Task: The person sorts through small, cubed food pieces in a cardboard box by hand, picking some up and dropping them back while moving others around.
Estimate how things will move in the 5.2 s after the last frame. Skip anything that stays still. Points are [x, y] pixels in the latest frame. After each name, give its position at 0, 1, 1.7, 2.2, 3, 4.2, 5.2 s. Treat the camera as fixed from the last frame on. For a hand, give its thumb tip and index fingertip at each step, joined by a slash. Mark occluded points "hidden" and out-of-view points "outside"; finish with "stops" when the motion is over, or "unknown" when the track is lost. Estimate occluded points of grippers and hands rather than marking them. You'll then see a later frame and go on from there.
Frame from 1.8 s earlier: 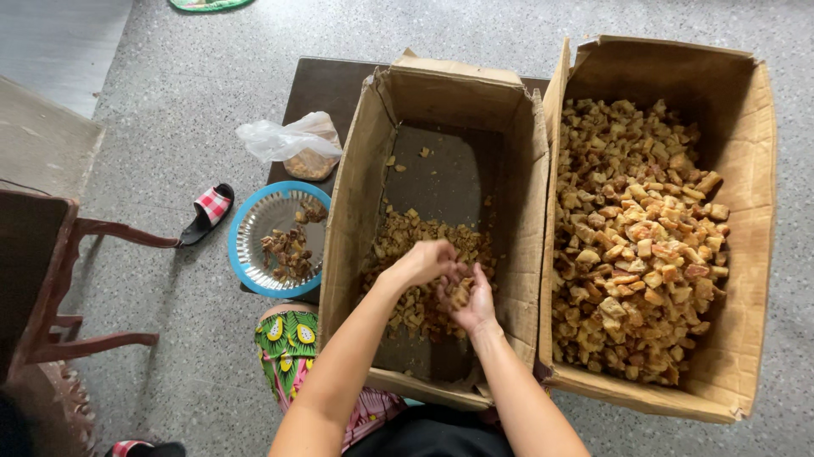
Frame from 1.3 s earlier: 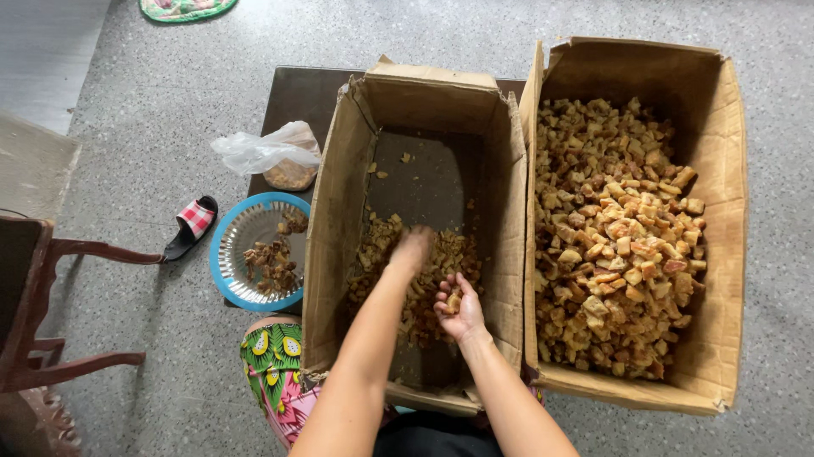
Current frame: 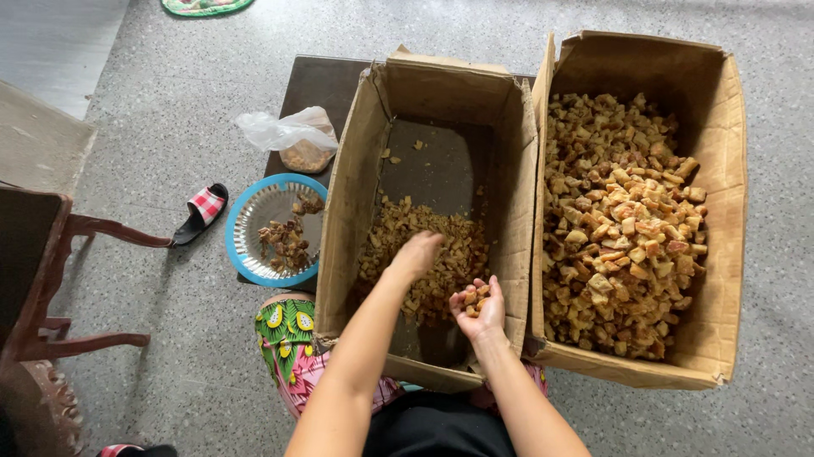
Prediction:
handful of golden fried food cubes: [476, 300] [465, 278] hidden hidden hidden hidden hidden
left hand: [432, 252]/[443, 237] [447, 269]/[454, 246] [449, 308]/[464, 306] [421, 276]/[433, 269] [383, 247]/[395, 230] [387, 252]/[382, 248] [384, 297]/[384, 297]
right hand: [495, 277]/[478, 282] [495, 262]/[473, 258] [645, 231]/[680, 221] [492, 243]/[492, 235] [480, 240]/[473, 239] [447, 246]/[444, 257] [425, 313]/[430, 315]

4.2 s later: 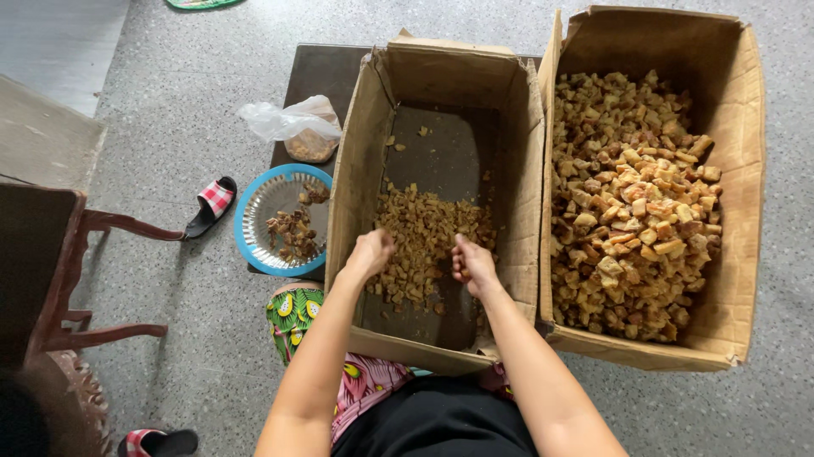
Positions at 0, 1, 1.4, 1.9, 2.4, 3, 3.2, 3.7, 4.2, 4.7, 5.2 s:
handful of golden fried food cubes: [463, 268] [459, 269] [458, 270] hidden hidden hidden [471, 222] [457, 234] [530, 223] hidden hidden
left hand: [394, 244]/[390, 241] [393, 290]/[393, 289] [398, 251]/[392, 248] [410, 229]/[408, 221] [405, 233]/[403, 226] [424, 245]/[436, 240] [425, 243]/[434, 233] [440, 236]/[451, 218] [376, 231]/[381, 217] [379, 240]/[389, 224] [401, 228]/[404, 224]
right hand: [456, 236]/[452, 248] [435, 304]/[440, 306] [455, 250]/[458, 248] [471, 242]/[475, 236] [473, 249]/[476, 228] [468, 239]/[473, 228] [470, 217]/[469, 220] [482, 212]/[460, 209] [542, 193]/[532, 198] [620, 137]/[634, 119] [488, 239]/[483, 230]

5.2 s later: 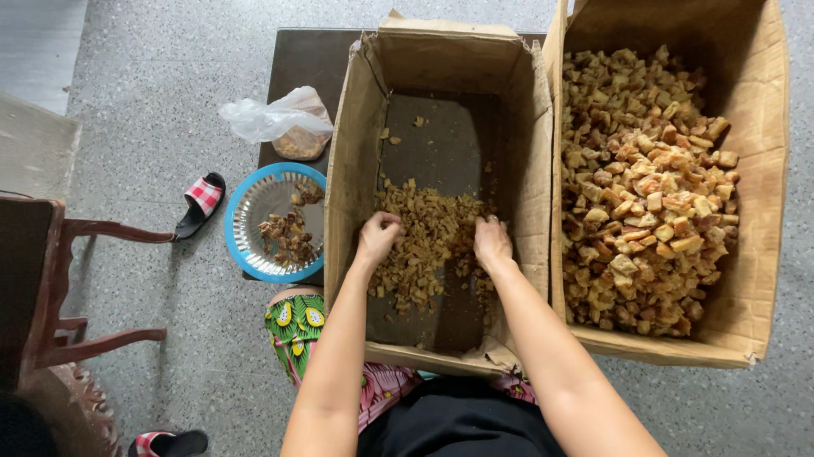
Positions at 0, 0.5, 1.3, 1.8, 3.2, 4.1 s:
left hand: [394, 226]/[396, 221] [436, 236]/[441, 228] [371, 212]/[370, 198] [381, 214]/[388, 212] [381, 218]/[381, 217] [406, 225]/[403, 220]
right hand: [484, 233]/[478, 223] [487, 238]/[479, 222] [462, 249]/[453, 229] [470, 237]/[473, 232] [489, 229]/[479, 231] [660, 162]/[693, 144]

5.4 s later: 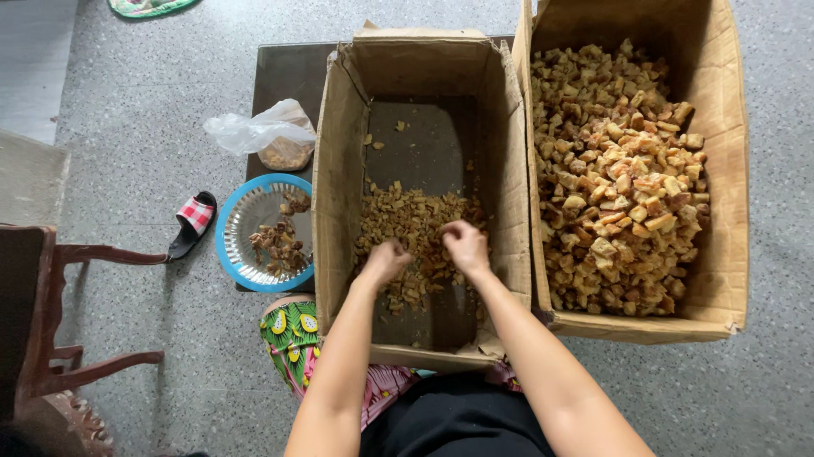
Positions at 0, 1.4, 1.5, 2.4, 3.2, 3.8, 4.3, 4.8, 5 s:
left hand: [407, 257]/[401, 258] [380, 260]/[379, 261] [386, 263]/[383, 257] [406, 318]/[416, 315] [411, 244]/[413, 235] [394, 238]/[390, 226] [394, 247]/[402, 235] [405, 247]/[402, 244] [412, 224]/[414, 215]
right hand: [447, 235]/[443, 228] [644, 140]/[669, 123] [606, 157]/[616, 145] [594, 152]/[597, 148] [476, 209]/[466, 203] [488, 207]/[485, 201] [465, 214]/[468, 210] [447, 215]/[440, 224] [445, 211]/[434, 228]

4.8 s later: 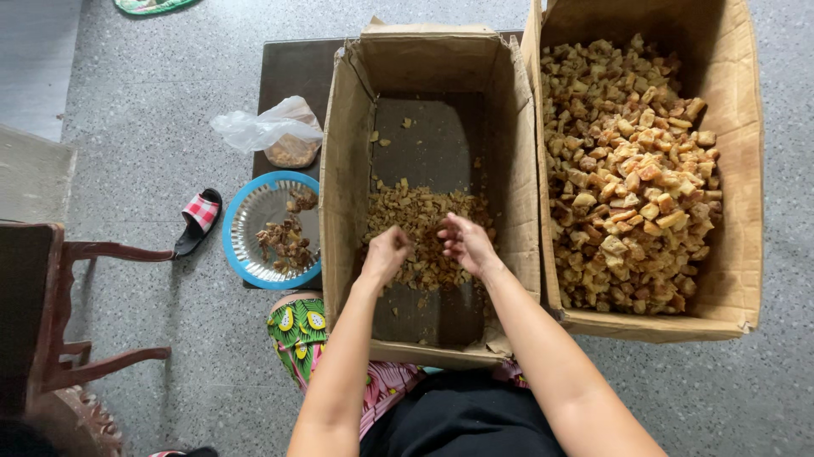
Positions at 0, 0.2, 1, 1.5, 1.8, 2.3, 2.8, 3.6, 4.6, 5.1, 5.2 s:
left hand: [409, 247]/[406, 244] [417, 225]/[418, 215] [410, 259]/[420, 249] [404, 235]/[409, 231] [435, 234]/[438, 226] [445, 229]/[452, 220] [431, 299]/[448, 297] [411, 251]/[412, 240] [418, 291]/[420, 289] [366, 243]/[362, 232] [372, 239]/[372, 241]
right hand: [452, 215]/[444, 224] [449, 211]/[438, 228] [438, 279]/[428, 263] [458, 229]/[453, 233] [458, 221]/[453, 229] [480, 210]/[458, 221] [667, 150]/[644, 169] [463, 233]/[461, 229] [437, 227]/[442, 221] [470, 181]/[467, 196] [530, 175]/[523, 190]

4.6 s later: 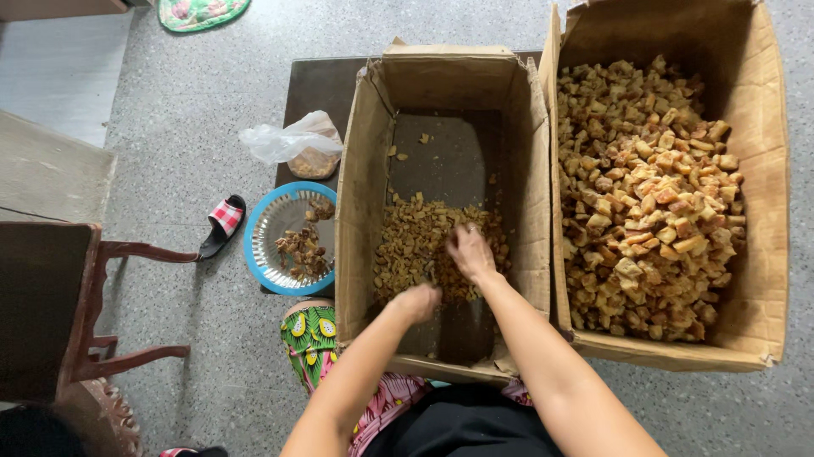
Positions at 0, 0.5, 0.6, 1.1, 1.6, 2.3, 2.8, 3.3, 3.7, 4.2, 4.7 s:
handful of golden fried food cubes: hidden hidden hidden hidden [453, 272] [472, 277] [482, 269] [494, 260] [454, 264] hidden hidden
left hand: [430, 305]/[433, 303] [381, 255]/[377, 244] [387, 252]/[388, 254] [387, 253]/[390, 252] [418, 243]/[423, 233] [413, 225]/[415, 222] [407, 239]/[409, 226] [394, 244]/[401, 216] [411, 237]/[407, 208] [403, 250]/[404, 224] [398, 304]/[389, 289]
right hand: [452, 242]/[457, 237] [483, 200]/[480, 215] [544, 196]/[536, 211] [617, 185]/[622, 180] [458, 250]/[447, 256] [480, 259]/[467, 261] [497, 219]/[483, 238] [496, 235]/[494, 229] [456, 235]/[444, 236] [453, 232]/[445, 234] [459, 226]/[462, 228]

